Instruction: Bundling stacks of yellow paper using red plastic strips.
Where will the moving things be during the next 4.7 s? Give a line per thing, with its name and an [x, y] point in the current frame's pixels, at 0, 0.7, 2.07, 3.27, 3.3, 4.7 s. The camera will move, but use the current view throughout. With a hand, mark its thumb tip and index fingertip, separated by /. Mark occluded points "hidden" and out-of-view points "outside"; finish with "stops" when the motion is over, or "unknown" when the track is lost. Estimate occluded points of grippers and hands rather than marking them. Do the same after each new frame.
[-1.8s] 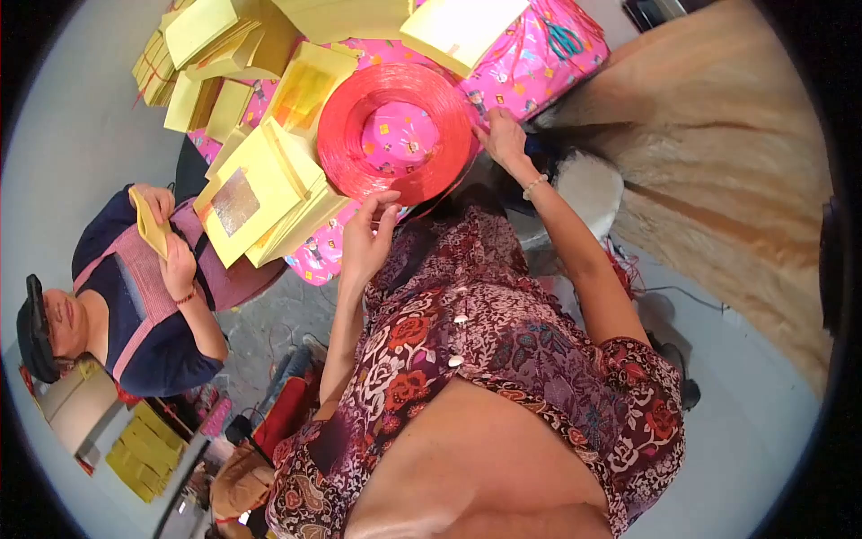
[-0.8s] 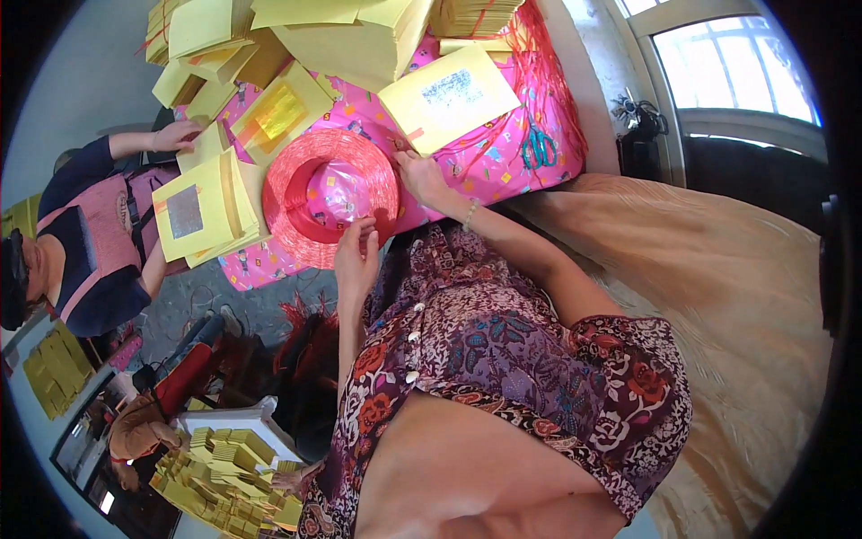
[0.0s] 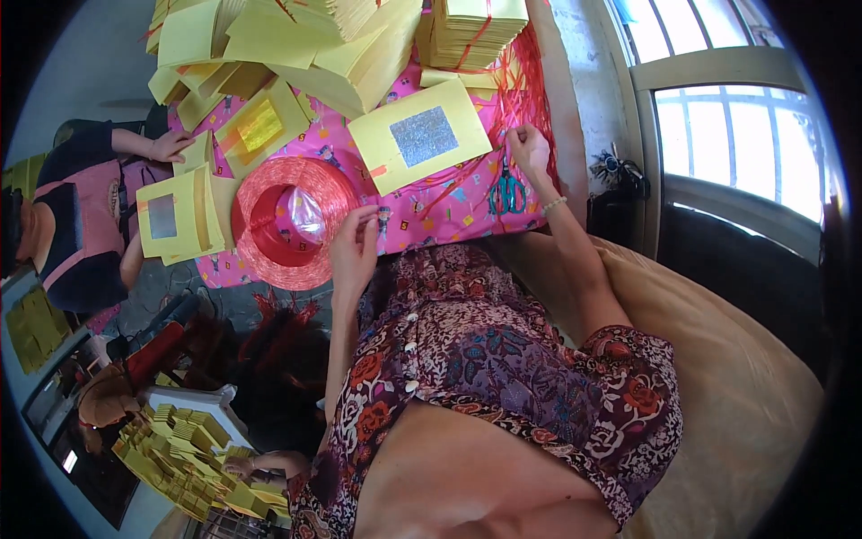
bunch of red plastic strips: [451, 186] [453, 214] [271, 294] [239, 277] [239, 279] [420, 258]
left hand: [373, 222]/[374, 209] [442, 218]/[470, 226] [261, 301]/[255, 294] [228, 283]/[236, 266] [230, 283]/[239, 266] [289, 296]/[304, 299]
right hand: [509, 130]/[516, 136] [476, 205]/[471, 216] [278, 288]/[282, 290] [243, 284]/[252, 293] [244, 290]/[254, 299] unknown

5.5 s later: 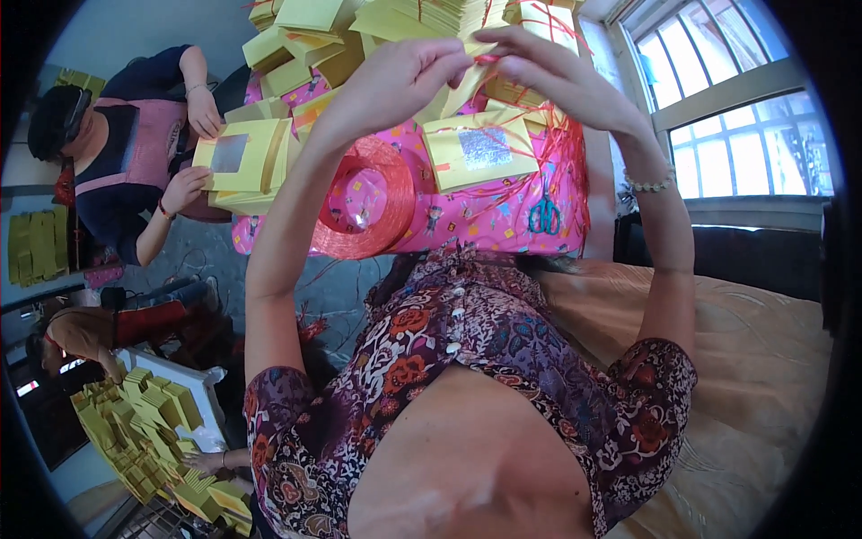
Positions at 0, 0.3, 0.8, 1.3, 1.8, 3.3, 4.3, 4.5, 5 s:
bunch of red plastic strips: [488, 59] [491, 25] [504, 65] [409, 101] [330, 138] [336, 160] [362, 170] [372, 170] [388, 187]
left hand: [463, 62]/[441, 78] [432, 61]/[421, 87] [349, 112]/[347, 137] [325, 122]/[323, 141] [302, 156]/[306, 177] [322, 155]/[328, 147] [338, 155]/[349, 146] [353, 152]/[365, 149] [320, 145]/[333, 137]
right hand: [512, 66]/[489, 54] outside/[594, 5] [676, 57]/[667, 63] [601, 58]/[604, 50] [356, 129]/[360, 127] [338, 172]/[339, 169] [369, 148]/[368, 136] [358, 144]/[357, 141] [466, 80]/[458, 83]

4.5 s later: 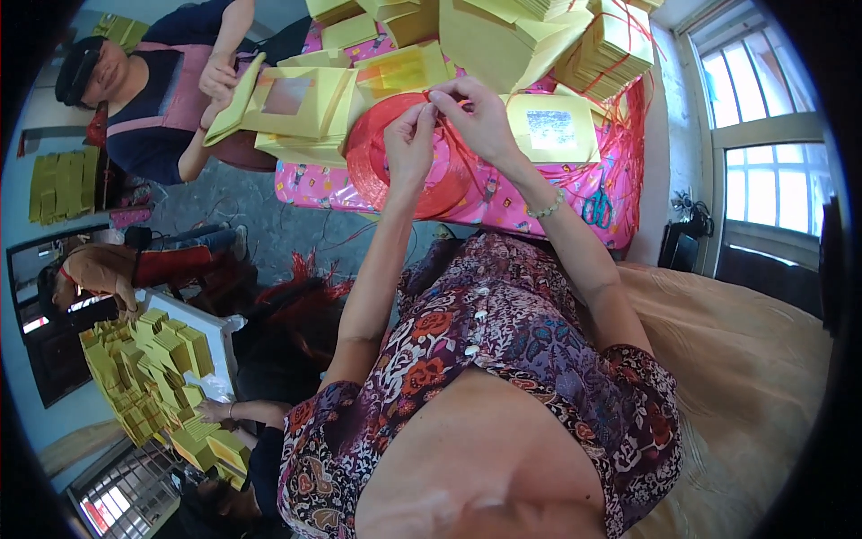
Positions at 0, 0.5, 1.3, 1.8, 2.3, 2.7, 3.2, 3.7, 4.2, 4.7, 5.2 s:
bunch of red plastic strips: [447, 128] [462, 148] [514, 135] [525, 63] [535, 87] [438, 152] [404, 165] [434, 87] [380, 142] [419, 135] [391, 167]
left hand: [429, 106]/[441, 105] [394, 92]/[408, 87] [473, 119]/[491, 127] [464, 127]/[470, 148] [357, 162]/[364, 179] [357, 162]/[362, 174] [364, 215]/[375, 230] [337, 171]/[346, 189] [365, 150]/[374, 172] [384, 156]/[390, 176] [355, 149]/[366, 154]
right hand: [437, 98]/[435, 95] [555, 56]/[545, 57] [539, 82]/[532, 70] outside [737, 57]/[736, 59] [508, 87]/[498, 51] [470, 127]/[455, 125] [583, 19]/[590, 13] [402, 127]/[399, 116] [453, 106]/[441, 89] [411, 145]/[413, 143]

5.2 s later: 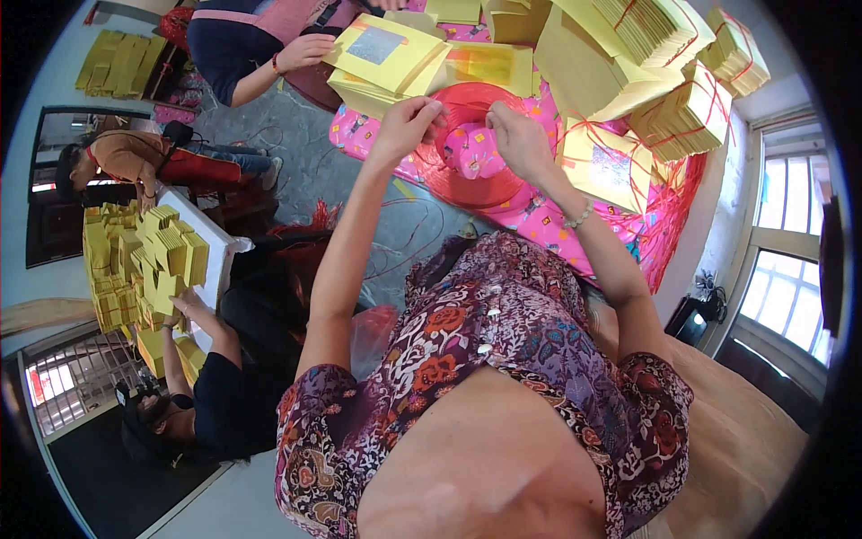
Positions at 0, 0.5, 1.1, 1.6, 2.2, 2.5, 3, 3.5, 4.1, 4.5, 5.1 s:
bunch of red plastic strips: [465, 132] [453, 129] [489, 73] [610, 92] [513, 143] [495, 177] [439, 148] [445, 187] [423, 200] [389, 189] [395, 173]
left hand: [438, 103]/[445, 113] [425, 86]/[440, 88] [454, 85]/[502, 89] [518, 128]/[509, 151] [385, 142]/[377, 164] [442, 168]/[430, 178] [410, 145]/[401, 146] [357, 176]/[361, 178] [299, 178]/[308, 176] [258, 164]/[266, 163] [408, 121]/[422, 146]
right hand: [492, 119]/[493, 119] [458, 139]/[460, 135] [493, 91]/[486, 100] [739, 37]/[731, 40] [705, 148]/[698, 148] [584, 130]/[590, 111] [464, 161]/[470, 160] [511, 193]/[517, 194] [562, 223]/[563, 228] [575, 228]/[579, 233] [483, 122]/[474, 89]

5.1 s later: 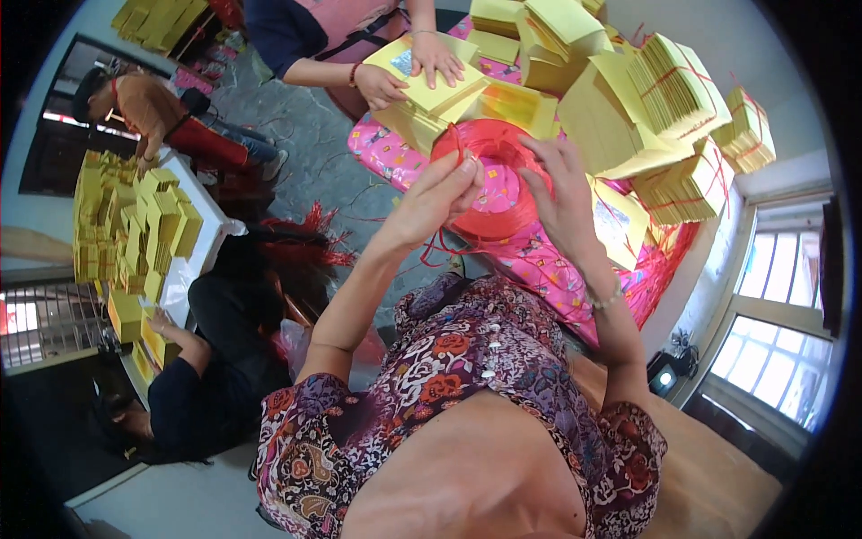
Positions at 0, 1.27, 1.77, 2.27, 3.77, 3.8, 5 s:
bunch of red plastic strips: [451, 202] [536, 163] [588, 125] [602, 154] [500, 193] [501, 196] [476, 231]
left hand: [474, 160]/[479, 184] [534, 177]/[534, 199] [549, 149]/[539, 169] [472, 158]/[461, 175] [451, 176]/[441, 181] [460, 181]/[451, 183] [404, 196]/[407, 198]
right hand: [528, 174]/[529, 144] [537, 153]/[524, 149] [727, 62]/[706, 57] [766, 174]/[766, 169] [551, 230]/[562, 202] [541, 216]/[554, 184] [538, 259]/[543, 269]

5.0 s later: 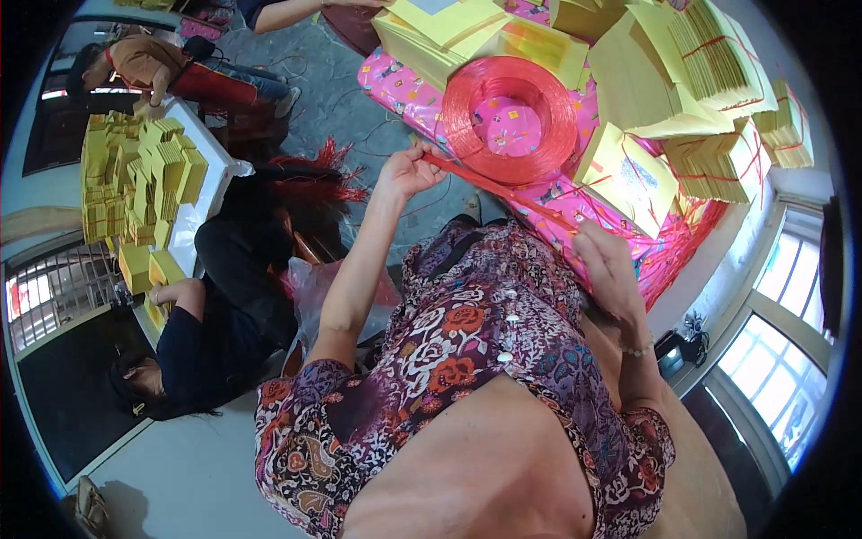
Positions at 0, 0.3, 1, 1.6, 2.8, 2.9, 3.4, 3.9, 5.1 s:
bunch of red plastic strips: [505, 193] [501, 204] [486, 200] [586, 110] [508, 151] [511, 161] [521, 153] [520, 129] [501, 122]
left hand: [421, 144]/[425, 146] [414, 115]/[411, 114] [537, 127]/[540, 151] [582, 125]/[582, 111] [322, 137]/[318, 151] [334, 159]/[330, 167] [438, 138]/[418, 118] [439, 139]/[440, 148] [392, 140]/[394, 143]
right hand: [579, 241]/[582, 252] [584, 296]/[597, 302] [565, 126]/[562, 106] [616, 85]/[611, 76] [629, 174]/[635, 193] [633, 171]/[640, 191] [556, 152]/[554, 152] [584, 130]/[594, 148] [589, 122]/[600, 141]

